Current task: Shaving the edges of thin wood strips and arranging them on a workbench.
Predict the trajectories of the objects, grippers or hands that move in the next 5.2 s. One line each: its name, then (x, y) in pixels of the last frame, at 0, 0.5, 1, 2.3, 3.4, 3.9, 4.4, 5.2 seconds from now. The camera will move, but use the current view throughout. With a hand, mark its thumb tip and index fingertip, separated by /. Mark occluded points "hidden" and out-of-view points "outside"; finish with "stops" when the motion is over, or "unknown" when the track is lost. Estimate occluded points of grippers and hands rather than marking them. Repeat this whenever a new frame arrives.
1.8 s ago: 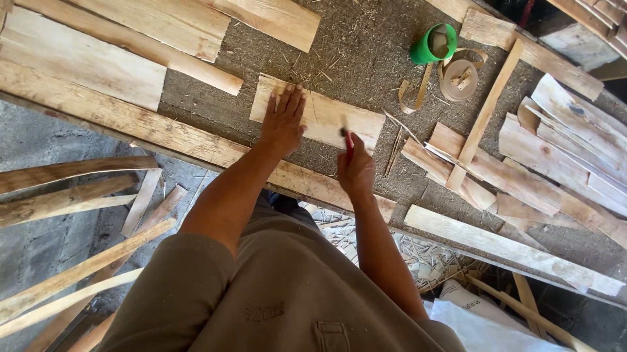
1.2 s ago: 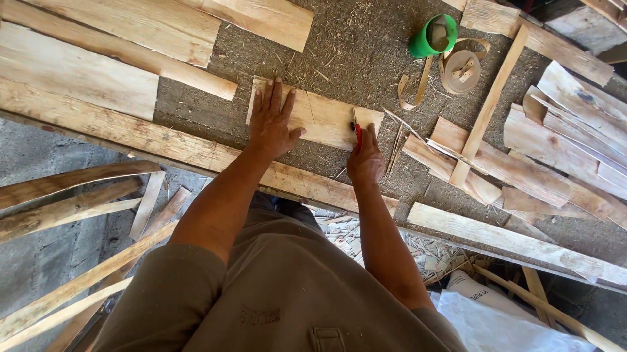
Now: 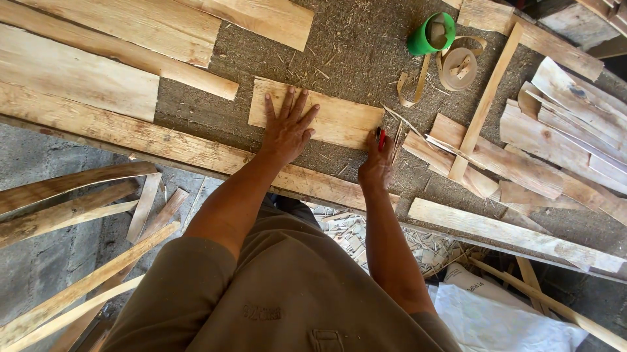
short wide wood veneer strip: (317, 115) (317, 117) (319, 120) (301, 84) stops
red utility knife: (381, 140) (403, 156) (406, 170) stops
left hand: (313, 131)/(317, 106) (265, 122)/(262, 106) (257, 125)/(253, 116) (226, 71)/(230, 72) (227, 70)/(229, 71) (223, 71)/(234, 33) (229, 63)/(243, 37) (224, 66)/(241, 37)
right hand: (376, 165)/(370, 131) (388, 181)/(394, 152) (377, 150)/(383, 139) (361, 117)/(366, 114) stops

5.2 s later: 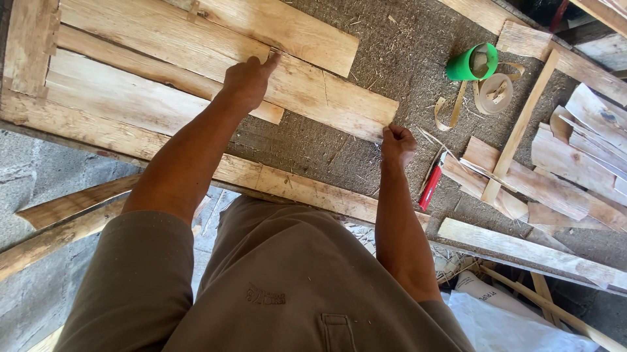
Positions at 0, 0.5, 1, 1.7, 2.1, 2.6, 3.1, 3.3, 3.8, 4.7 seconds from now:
small piece of brown paper tape: hidden hidden hidden hidden hidden hidden hidden hidden (503, 90) (496, 114)
left hand: (257, 78)/(275, 50) (262, 83)/(251, 60) (261, 83)/(253, 60) (259, 79)/(266, 63) (254, 83)/(269, 59) (251, 79)/(256, 49) (275, 157)/(264, 160) (284, 179)/(278, 177) (316, 197)/(312, 194) (404, 170)/(397, 165)
right hand: (386, 129)/(390, 127) (386, 128)/(390, 126) (385, 128)/(389, 127) (379, 128)/(392, 124) (385, 124)/(393, 125) (394, 143)/(401, 138) (428, 155)/(429, 153) (464, 135)/(462, 132) (506, 89)/(511, 102) (493, 119)/(499, 121)

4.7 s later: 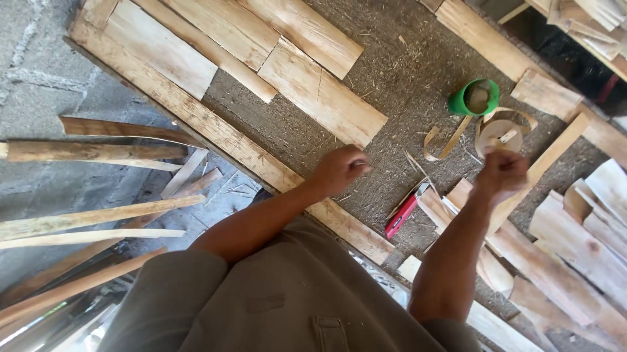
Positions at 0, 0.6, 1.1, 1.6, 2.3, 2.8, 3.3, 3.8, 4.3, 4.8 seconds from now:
small piece of brown paper tape: (496, 146) (444, 150) (463, 127) (474, 92) (475, 92) (480, 86) (477, 92) (472, 88) (450, 100) (342, 115)
left hand: (369, 168)/(366, 163) (445, 153)/(441, 150) (463, 123)/(460, 122) (468, 88)/(471, 82) (474, 86)/(441, 76) (477, 71)/(461, 59) (471, 84)/(475, 62) (470, 78)/(475, 59) (442, 98)/(436, 81) (339, 113)/(332, 101)
right hand: (493, 150)/(498, 154) (444, 153)/(447, 148) (468, 130)/(468, 130) (481, 101)/(500, 96) (482, 88)/(499, 92) (487, 93)/(505, 93) (481, 95)/(504, 89) (475, 90)/(494, 93) (469, 98)/(479, 96) (351, 112)/(350, 115)

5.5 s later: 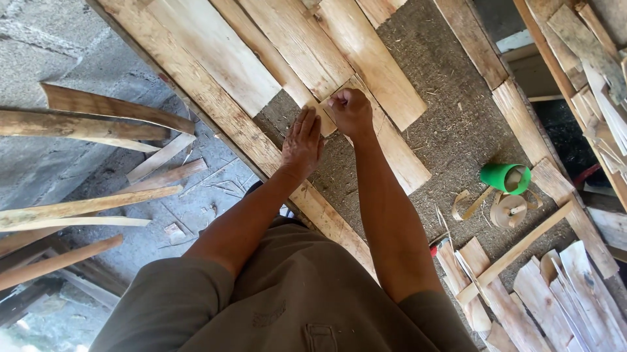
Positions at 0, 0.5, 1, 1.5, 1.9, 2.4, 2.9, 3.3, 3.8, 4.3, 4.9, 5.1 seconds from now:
left hand: (324, 135)/(316, 114) (326, 136)/(317, 114) (327, 136)/(319, 112) (326, 137)/(320, 113) (328, 135)/(319, 113) (326, 139)/(316, 115) (331, 130)/(319, 96) (327, 131)/(320, 98) (328, 130)/(321, 98) (319, 124)/(316, 87) (315, 121)/(323, 88) (315, 119)/(328, 88)
right hand: (330, 100)/(335, 102) (328, 97)/(332, 97) (327, 98)/(332, 97) (327, 95)/(339, 96) (323, 93)/(340, 94) (323, 93)/(341, 95) (322, 92)/(341, 96) (323, 93)/(341, 96) (329, 91)/(344, 96) (326, 94)/(347, 92) (340, 130)/(354, 111) (355, 183)/(364, 172)

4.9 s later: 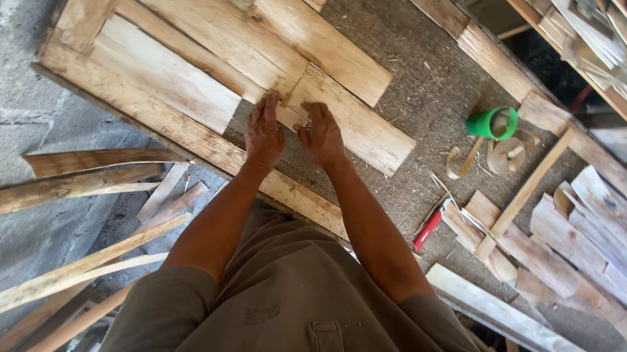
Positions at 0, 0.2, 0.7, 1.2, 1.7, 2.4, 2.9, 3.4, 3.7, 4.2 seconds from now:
small piece of brown paper tape: hidden hidden (507, 153) (507, 153) (524, 159) (495, 142) (486, 128) (480, 128) (492, 133) (498, 134)
left hand: (276, 123)/(269, 90) (275, 122)/(274, 88) (303, 158)/(296, 129) (318, 200)/(313, 174) (412, 193)/(417, 176) (504, 140)/(500, 139) (492, 129)/(480, 112) (483, 125)/(454, 113) (487, 124)/(458, 113) (498, 126)/(497, 111)
right hand: (296, 126)/(303, 103) (326, 172)/(331, 160) (458, 202)/(459, 190) (501, 173)/(510, 170) (516, 165)/(515, 164) (505, 145)/(504, 142) (497, 136)/(515, 133) (497, 138)/(514, 135) (511, 141)/(531, 140) (512, 136)/(530, 132)

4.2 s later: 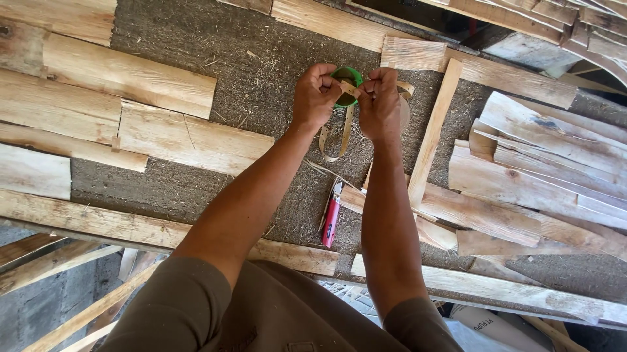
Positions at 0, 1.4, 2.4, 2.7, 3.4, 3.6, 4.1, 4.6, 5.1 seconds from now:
small piece of brown paper tape: (351, 90) (335, 99) (174, 126) (149, 115) (141, 108) (139, 107) (142, 106) (137, 104) (135, 103)
left hand: (340, 83)/(335, 66) (328, 98)/(316, 85) (155, 141)/(121, 119) (160, 138)/(126, 109) (158, 137)/(127, 107) (159, 136)/(121, 108) (166, 134)/(133, 104) (157, 132)/(127, 104) (156, 131)/(127, 103)
right hand: (359, 88)/(372, 77) (354, 97)/(359, 94) (169, 125)/(170, 126) (146, 110)/(146, 109) (142, 103)/(146, 100) (140, 102)/(145, 100) (140, 101)/(145, 99) (135, 98)/(141, 94) (130, 98)/(143, 92)

